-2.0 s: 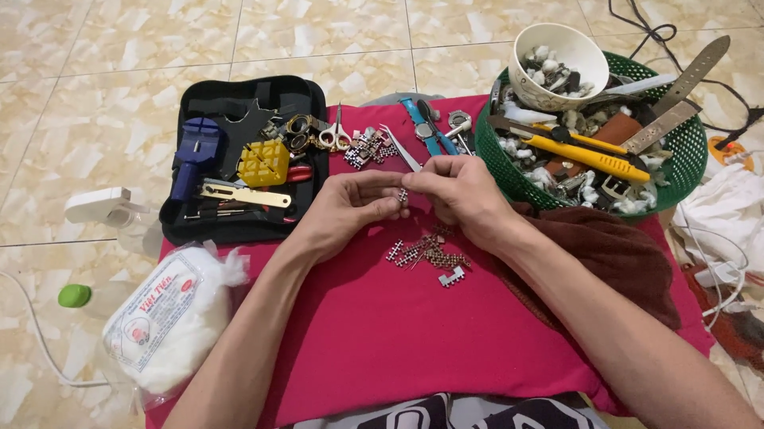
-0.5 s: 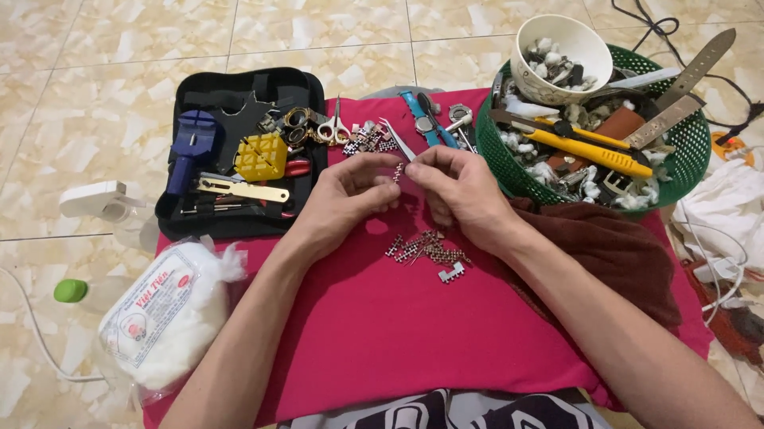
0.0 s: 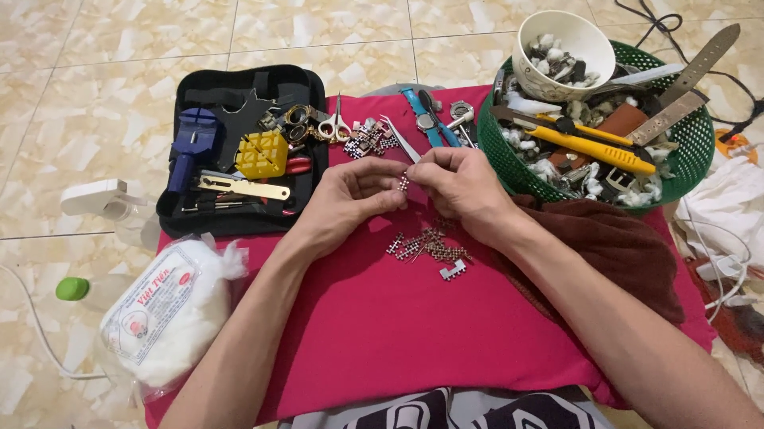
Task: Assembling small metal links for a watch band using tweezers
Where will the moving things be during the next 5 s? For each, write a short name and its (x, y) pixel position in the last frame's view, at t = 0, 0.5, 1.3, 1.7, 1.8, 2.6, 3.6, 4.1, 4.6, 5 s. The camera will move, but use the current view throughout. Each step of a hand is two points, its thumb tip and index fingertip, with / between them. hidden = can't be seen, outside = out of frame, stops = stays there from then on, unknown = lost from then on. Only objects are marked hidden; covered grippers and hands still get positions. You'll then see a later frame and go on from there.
short silver watch band link segment: (403, 182) (402, 180) (396, 173) (399, 169) (401, 168) (392, 170) (397, 177) (394, 167) (398, 173) (401, 176)
left hand: (401, 201)/(406, 167) (402, 196)/(404, 166) (395, 188)/(399, 162) (394, 184)/(400, 162) (394, 185)/(401, 164) (393, 180)/(395, 156) (394, 182)/(390, 167) (392, 174)/(394, 150) (395, 178)/(399, 152) (397, 182)/(402, 161)
right hand: (408, 172)/(416, 182) (408, 172)/(418, 183) (409, 168)/(411, 177) (416, 156)/(419, 167) (417, 157)/(417, 168) (406, 167)/(410, 177) stops

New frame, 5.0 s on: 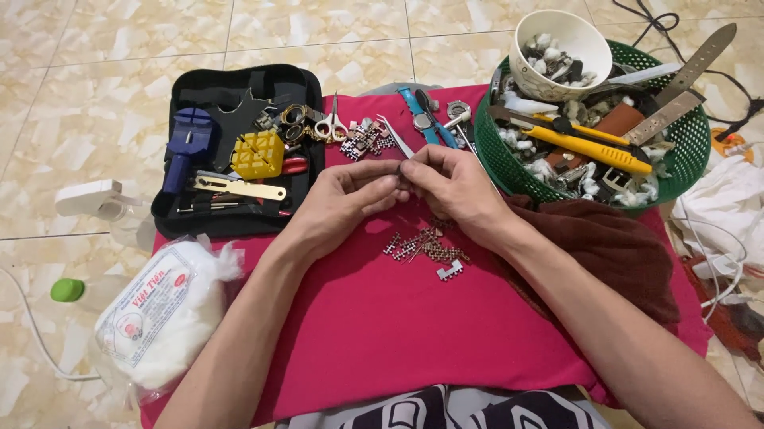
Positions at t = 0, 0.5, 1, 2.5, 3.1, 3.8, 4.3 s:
short silver watch band link segment: (399, 176) (394, 182) (399, 185) (393, 173) (396, 183) (376, 159) (370, 155)
small black sandpaper piece: (400, 172) hidden hidden hidden hidden (403, 226) (403, 226)
left hand: (395, 183)/(400, 162) (400, 199)/(402, 159) (403, 201)/(402, 166) (397, 194)/(395, 159) (402, 204)/(399, 168) (383, 175)/(370, 152) (377, 170)/(367, 146)
right hand: (406, 166)/(407, 177) (401, 179)/(403, 189) (401, 176)/(410, 188) (404, 166)/(413, 180) (401, 174)/(416, 188) (402, 157)/(414, 144) (396, 150)/(404, 141)

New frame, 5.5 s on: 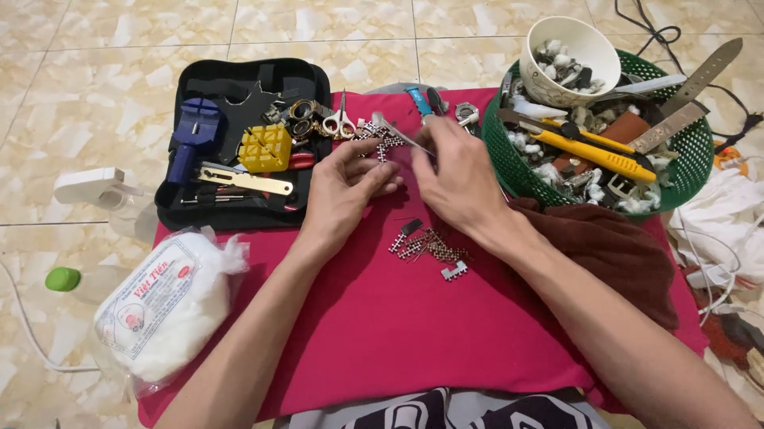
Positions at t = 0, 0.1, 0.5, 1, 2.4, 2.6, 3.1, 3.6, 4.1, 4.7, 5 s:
curved metal tweezers: (411, 142) (411, 149) (420, 168) (424, 160) (426, 169) (424, 168) (425, 160) (430, 151) (422, 163) stops
right hand: (417, 149)/(416, 147) (428, 162)/(426, 159) (438, 178)/(430, 174) (442, 171)/(440, 163) (443, 178)/(424, 166) (442, 177)/(424, 169) (444, 166)/(426, 166) (452, 161)/(432, 156) (440, 169)/(425, 167) (443, 173)/(426, 172) (443, 175)/(428, 173)

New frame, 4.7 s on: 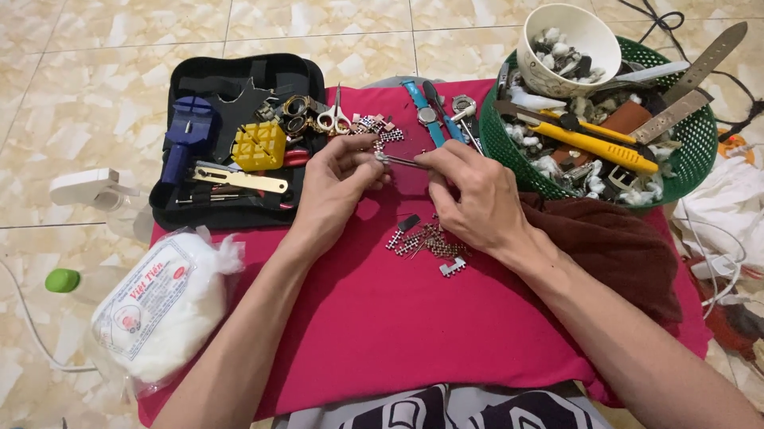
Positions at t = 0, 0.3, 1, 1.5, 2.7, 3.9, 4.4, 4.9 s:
short silver watch band link segment: (394, 238) (394, 238) (394, 238) (394, 238) (394, 238) (394, 238) (399, 236) (374, 155)
curved metal tweezers: (412, 162) (414, 162) (416, 155) (414, 163) (420, 149) (434, 141) (432, 143) (417, 142)
left hand: (378, 166)/(376, 138) (381, 168)/(381, 142) (384, 170)/(384, 144) (380, 166)/(378, 138) (382, 161)/(371, 135) (412, 243)/(402, 221) (394, 239)/(398, 231) (374, 165)/(376, 149)
right hand: (435, 168)/(417, 168) (434, 170)/(419, 168) (435, 162)/(421, 160) (436, 171)/(421, 170) (438, 160)/(423, 154) (454, 155)/(439, 143) (452, 157)/(436, 147) (438, 149)/(426, 141)

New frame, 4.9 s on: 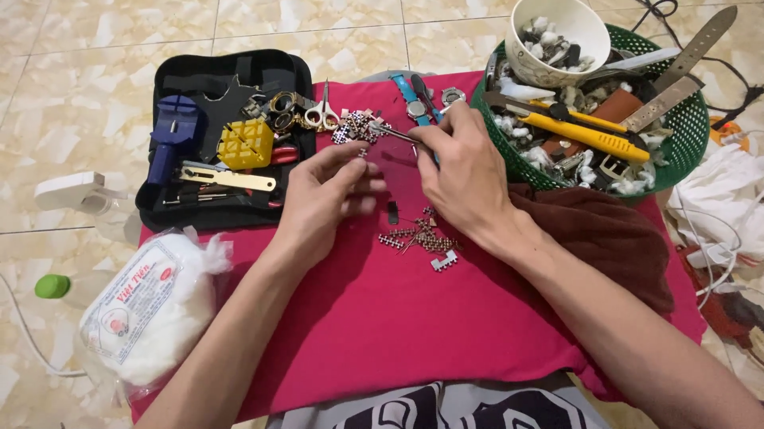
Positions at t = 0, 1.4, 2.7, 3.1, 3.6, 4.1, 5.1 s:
short silver watch band link segment: (362, 153) (368, 150) (392, 176) stops
left hand: (361, 163)/(364, 146) (366, 163)/(369, 140) (389, 188)/(394, 162) (392, 195)/(398, 162) (390, 198)/(393, 162) (391, 197)/(393, 162) (395, 193)/(397, 161)
right hand: (426, 145)/(414, 137) (397, 214)/(391, 206) (400, 173)/(392, 164) (401, 171)/(405, 160) (404, 178)/(403, 167) (407, 175)/(409, 163) (407, 175)/(411, 167)

